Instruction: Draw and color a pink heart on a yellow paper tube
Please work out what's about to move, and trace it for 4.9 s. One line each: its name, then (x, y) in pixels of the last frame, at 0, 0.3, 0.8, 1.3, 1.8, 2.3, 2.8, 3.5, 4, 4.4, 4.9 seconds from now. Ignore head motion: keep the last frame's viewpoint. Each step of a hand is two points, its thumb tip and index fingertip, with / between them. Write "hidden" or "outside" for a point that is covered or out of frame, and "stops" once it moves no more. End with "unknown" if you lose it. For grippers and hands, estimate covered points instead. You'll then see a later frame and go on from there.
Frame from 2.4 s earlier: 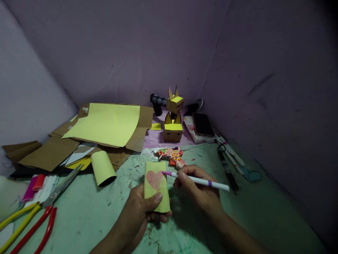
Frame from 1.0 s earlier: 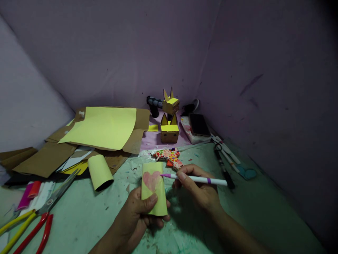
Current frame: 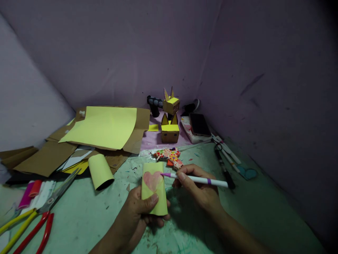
white marker with pink tip: (194, 179) (192, 183) (191, 183) (190, 183) (186, 188) (185, 189) (182, 192) (192, 185) (193, 186) (192, 186) (191, 190)
left hand: (163, 193)/(162, 190) (163, 194)/(161, 190) (164, 194)/(161, 191) (165, 194)/(162, 188) (167, 199)/(164, 189) (167, 200)/(166, 187) (170, 197)/(167, 191) (168, 199)/(164, 187) (167, 199)/(164, 188) (168, 200)/(164, 187) (169, 202)/(167, 192)
right hand: (177, 172)/(178, 181) (176, 176)/(176, 184) (175, 177)/(175, 185) (173, 178)/(172, 184) (170, 184)/(168, 189) (168, 185)/(166, 189) (165, 189)/(163, 194) (175, 179)/(174, 185) (175, 181)/(174, 187) (175, 180)/(174, 187) (173, 184)/(173, 193)

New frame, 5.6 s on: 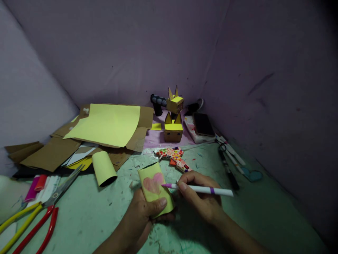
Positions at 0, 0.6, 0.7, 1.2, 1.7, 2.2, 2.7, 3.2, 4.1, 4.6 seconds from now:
white marker with pink tip: (197, 189) (198, 186) (197, 188) (196, 188) (193, 195) (194, 192) (193, 193) (195, 191) (195, 192) (198, 189)
right hand: (180, 182)/(179, 191) (181, 179)/(180, 187) (179, 181)/(179, 190) (177, 183)/(176, 191) (174, 189)/(173, 197) (175, 186)/(174, 194) (175, 186)/(175, 194) (177, 184)/(176, 193) (176, 185)/(176, 194) (179, 181)/(179, 190)

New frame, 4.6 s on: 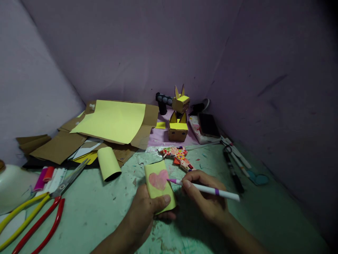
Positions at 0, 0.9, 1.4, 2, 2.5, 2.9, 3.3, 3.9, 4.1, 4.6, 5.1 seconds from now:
white marker with pink tip: (203, 188) (201, 193) (204, 189) (199, 196) (200, 193) (200, 193) (201, 191) (200, 195) (200, 195) (201, 192) (199, 194)
right hand: (184, 180)/(184, 189) (181, 185)/(180, 194) (183, 181)/(183, 190) (180, 188)/(180, 197) (182, 186)/(180, 194) (180, 186)/(180, 195) (182, 182)/(182, 191) (180, 188)/(180, 197) (180, 187)/(180, 196) (182, 184)/(181, 193) (180, 185)/(178, 193)

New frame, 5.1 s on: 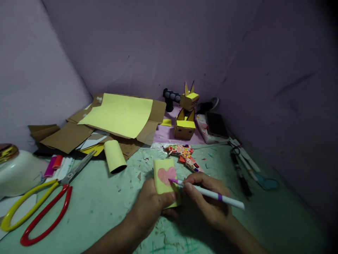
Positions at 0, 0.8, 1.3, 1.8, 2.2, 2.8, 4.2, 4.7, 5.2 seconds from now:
left hand: (183, 196)/(179, 188) (182, 195)/(178, 188) (182, 196)/(179, 189) (183, 194)/(180, 188) (183, 198)/(180, 190) (182, 199)/(180, 191) (182, 201)/(181, 194) stops

